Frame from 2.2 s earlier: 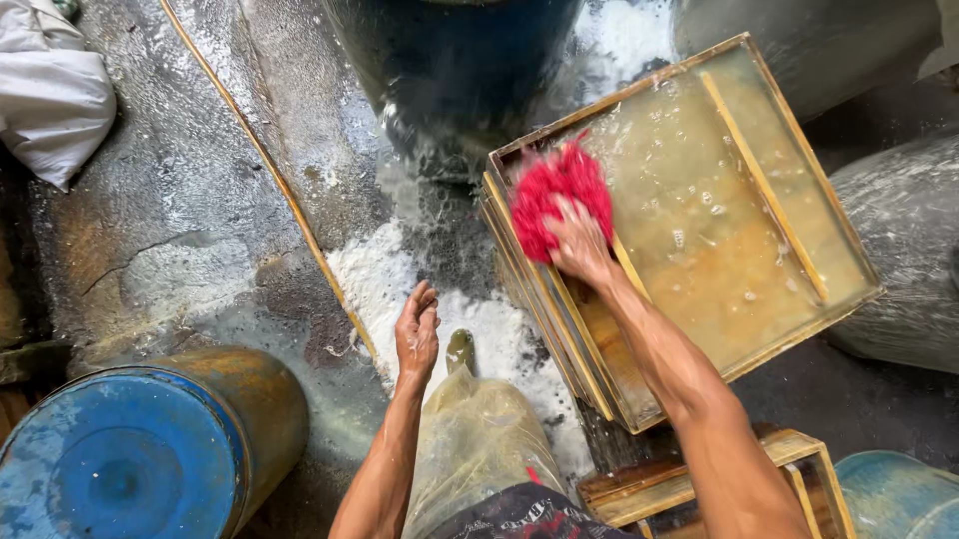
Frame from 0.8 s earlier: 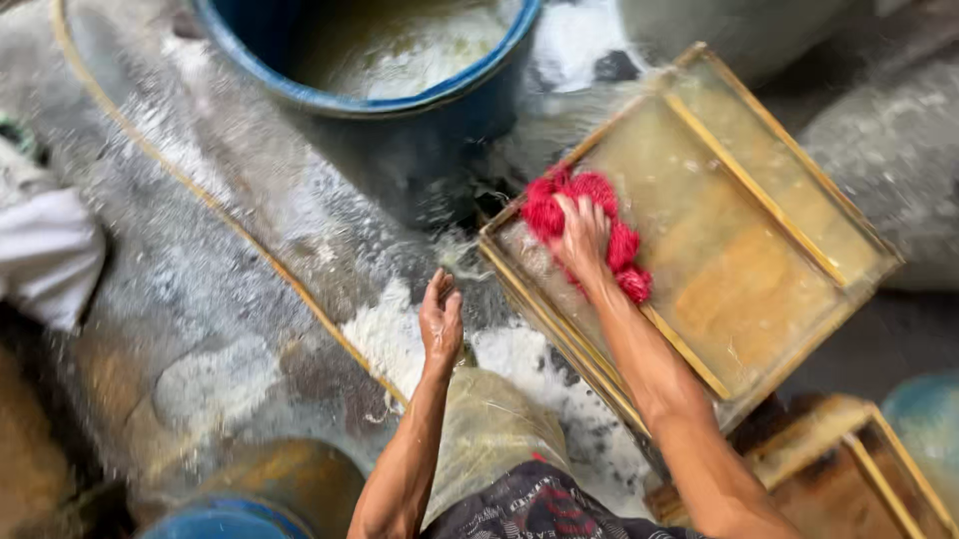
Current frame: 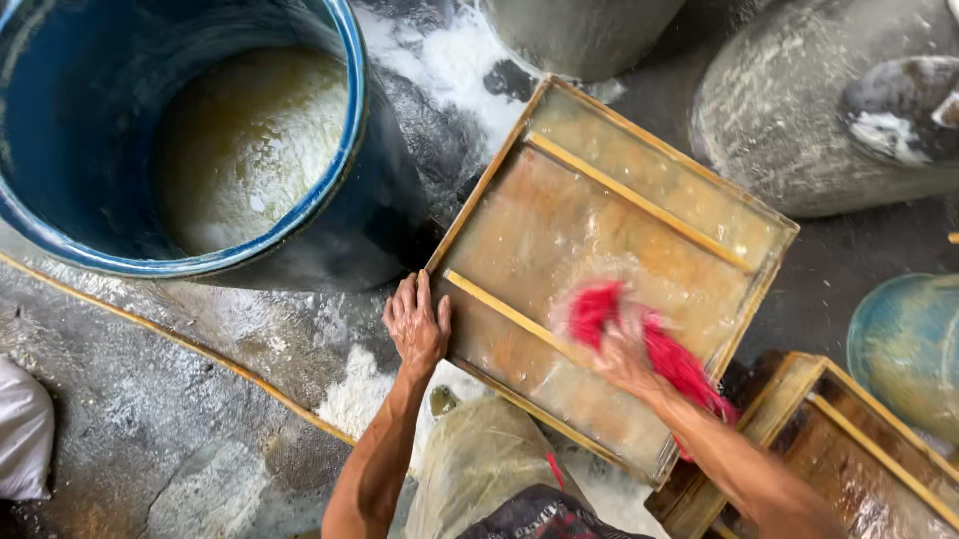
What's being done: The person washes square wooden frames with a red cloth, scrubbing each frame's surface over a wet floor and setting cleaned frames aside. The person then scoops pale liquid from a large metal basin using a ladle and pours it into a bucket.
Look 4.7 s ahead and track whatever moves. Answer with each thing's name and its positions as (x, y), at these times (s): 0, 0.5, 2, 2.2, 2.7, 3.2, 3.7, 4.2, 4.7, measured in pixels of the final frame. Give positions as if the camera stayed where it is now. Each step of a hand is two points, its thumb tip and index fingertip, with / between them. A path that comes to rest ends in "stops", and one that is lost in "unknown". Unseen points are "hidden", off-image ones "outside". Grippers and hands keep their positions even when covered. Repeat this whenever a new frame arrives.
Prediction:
red mesh cloth: (637, 337) (561, 215) (642, 271) (678, 312) (671, 321) (575, 314) (700, 270) (519, 146) (687, 250)
square wooden frame: (611, 281) (611, 281) (608, 273) (604, 268) (602, 270) (602, 273) (592, 271) (609, 281) (600, 272)
left hand: (445, 297)/(420, 269) (428, 302)/(416, 272) (424, 309)/(411, 271) (422, 307)/(412, 272) (419, 312)/(409, 275) (418, 310)/(408, 273) (417, 316)/(402, 277) stops
right hand: (583, 346)/(586, 313) (531, 202)/(544, 165) (633, 262)/(636, 228) (667, 294)/(707, 290) (675, 276)/(722, 279) (586, 295)/(589, 297) (694, 303)/(735, 246) (508, 159)/(519, 127) (708, 287)/(721, 250)

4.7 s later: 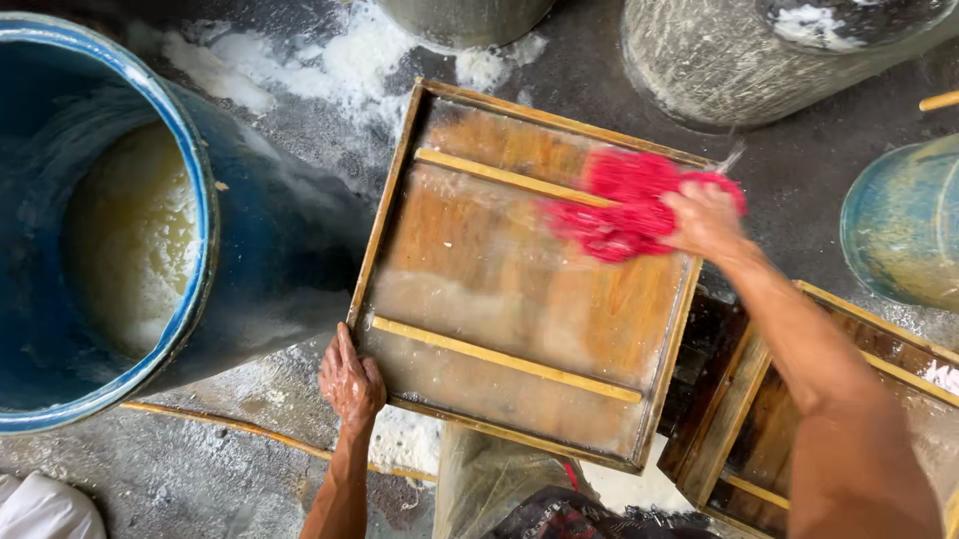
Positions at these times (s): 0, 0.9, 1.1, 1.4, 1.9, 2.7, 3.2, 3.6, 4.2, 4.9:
red mesh cloth: (637, 205) (810, 425) (810, 425) (810, 425) (810, 425) (810, 425) (810, 425) (810, 425) (810, 425) (702, 413)
square wooden frame: (532, 273) (527, 268) (515, 262) (508, 273) (622, 369) (789, 410) (803, 393) (818, 401) (837, 404) (863, 378)
left hand: (366, 359)/(340, 324) (365, 314)/(350, 323) (364, 294)/(341, 309) (389, 341)/(361, 363) (539, 453)/(541, 450) (706, 432)/(694, 434) (703, 483)/(690, 479) (710, 495)/(703, 498) (718, 493)/(705, 490) (696, 418)/(680, 386)
right hand: (660, 246)/(663, 204) (552, 301)/(575, 253) (618, 368)/(634, 350) (653, 356)/(660, 353) (795, 426)/(786, 426) outside/(925, 508) outside outside outside (724, 424)/(697, 390)

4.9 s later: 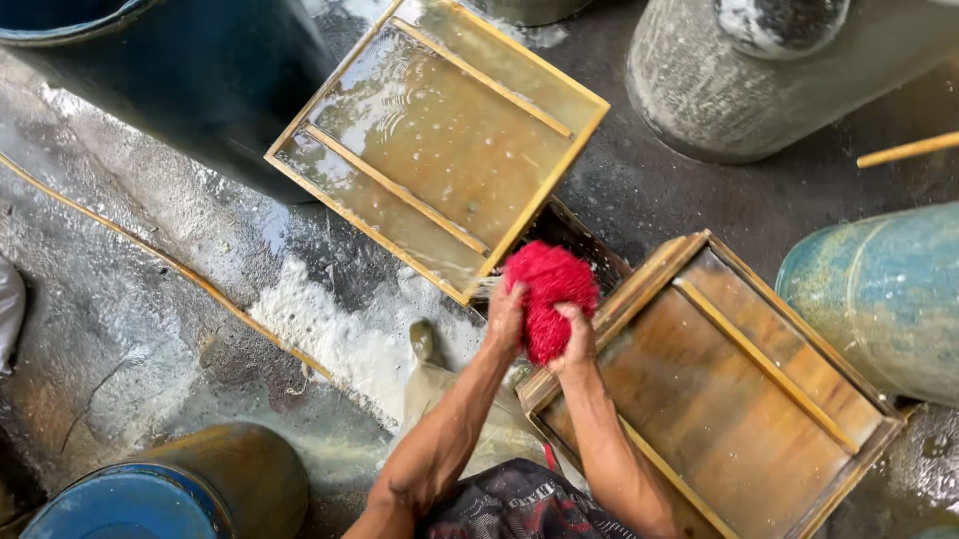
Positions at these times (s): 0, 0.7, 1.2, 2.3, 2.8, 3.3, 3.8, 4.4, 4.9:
red mesh cloth: (548, 296) (481, 147) (447, 201) (560, 152) (428, 67) (555, 144) (466, 138) (425, 190) (463, 242)
left hand: (531, 277)/(534, 260) (361, 191)/(339, 162) (353, 187)/(329, 164) (348, 186)/(320, 163) (348, 191)/(319, 169) (350, 185)/(322, 164) (355, 181)/(327, 161) (353, 181)/(331, 152) (323, 413)/(294, 413)
right hand: (561, 307)/(555, 286) (445, 139)/(478, 122) (439, 219)/(443, 195) (541, 168)/(563, 122) (417, 83)/(445, 64) (550, 167)/(557, 134) (452, 156)/(436, 103) (428, 205)/(431, 181) (479, 270)/(474, 229)

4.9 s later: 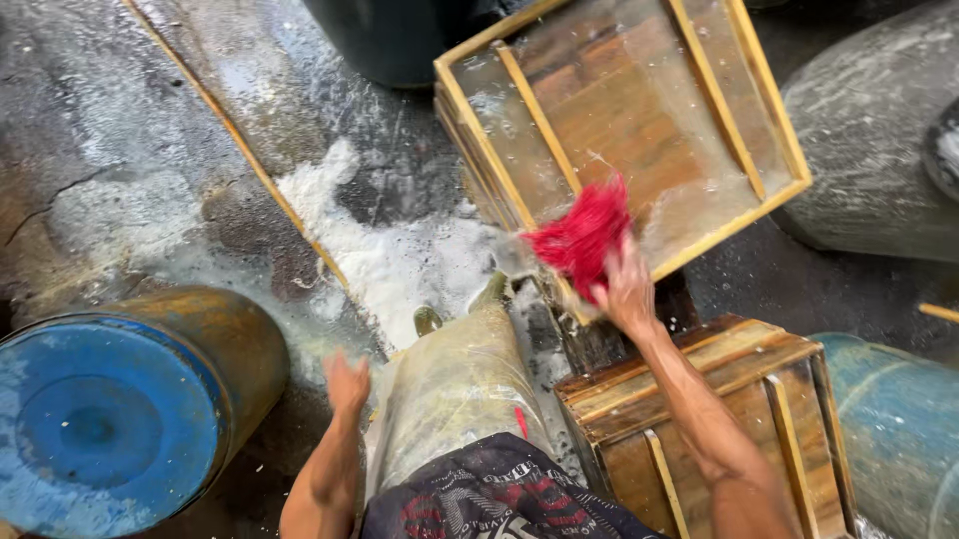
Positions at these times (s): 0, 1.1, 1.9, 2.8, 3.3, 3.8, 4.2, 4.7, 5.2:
red mesh cloth: (584, 240) (569, 261) (593, 347) stops
square wooden frame with pale yellow rim: (622, 127) (622, 127) (622, 127) (626, 139) (646, 202) (663, 208) (617, 213) (588, 235) (593, 260)
left hand: (370, 349)/(335, 335) (429, 306)/(403, 282) (464, 200)/(434, 166) (491, 60)/(461, 59) (486, 126)/(468, 132) (494, 124)/(470, 131) (493, 127)/(456, 128) (546, 118)/(516, 129) (548, 116)/(532, 126)
right hand: (597, 283)/(621, 245) (586, 279)/(575, 258) (638, 294)/(641, 292) (616, 281)/(606, 281) (660, 355)/(645, 360) (674, 354)/(666, 353) (605, 339)/(594, 343) (628, 331)/(612, 337) (612, 359)/(598, 360)

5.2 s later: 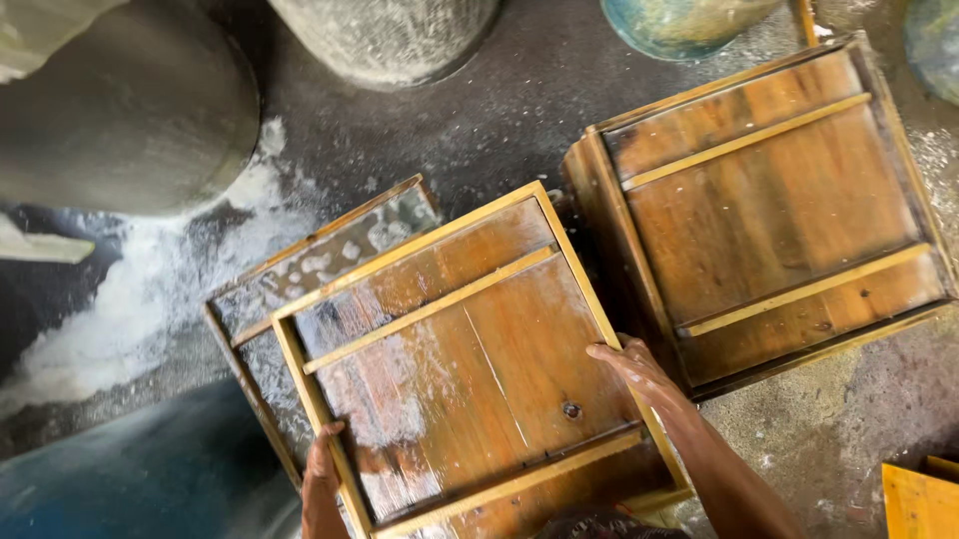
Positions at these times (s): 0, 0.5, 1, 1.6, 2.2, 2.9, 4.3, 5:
red mesh cloth: (584, 327) (584, 327) (584, 327) (584, 327) (578, 316) (481, 307) (338, 347) (286, 279)
square wooden frame with pale yellow rim: (479, 389) (584, 309) (737, 238) (809, 194) (716, 219) stops
left hand: (341, 413)/(352, 423) (429, 337)/(441, 341) (592, 269)/(582, 276) (710, 322)/(642, 301) (443, 403)/(399, 402) (381, 428)/(348, 429) (378, 439)/(347, 442) (386, 443)/(355, 446)
right hand: (592, 352)/(596, 346) (710, 256)/(703, 260) (882, 174)/(895, 201) (803, 214)/(837, 189) (584, 369)/(557, 318) (479, 336)/(473, 310) (351, 325)/(330, 314) (309, 315)/(275, 304)

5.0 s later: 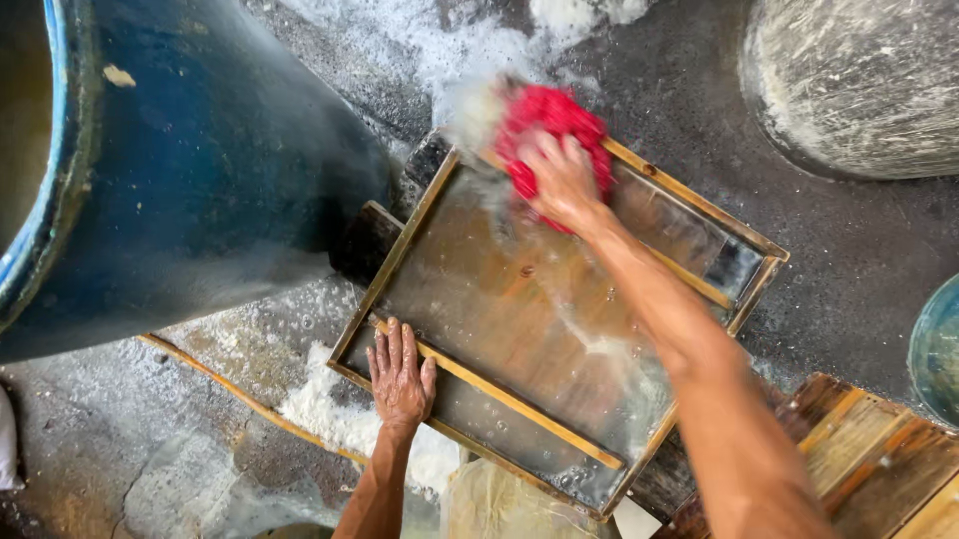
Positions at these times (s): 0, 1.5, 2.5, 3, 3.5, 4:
red mesh cloth: (554, 150) (461, 259) (403, 314) (525, 403) (717, 518) (692, 484)
left hand: (429, 358)/(405, 327) (438, 332)/(401, 299) outside (344, 516)/(307, 509) (431, 447)/(399, 428) (411, 401)/(356, 387)
right hand: (522, 198)/(521, 155) (425, 305)/(440, 265) (393, 350)/(376, 313) (544, 452)/(549, 425) (672, 516)/(706, 509) (600, 405)/(600, 396)

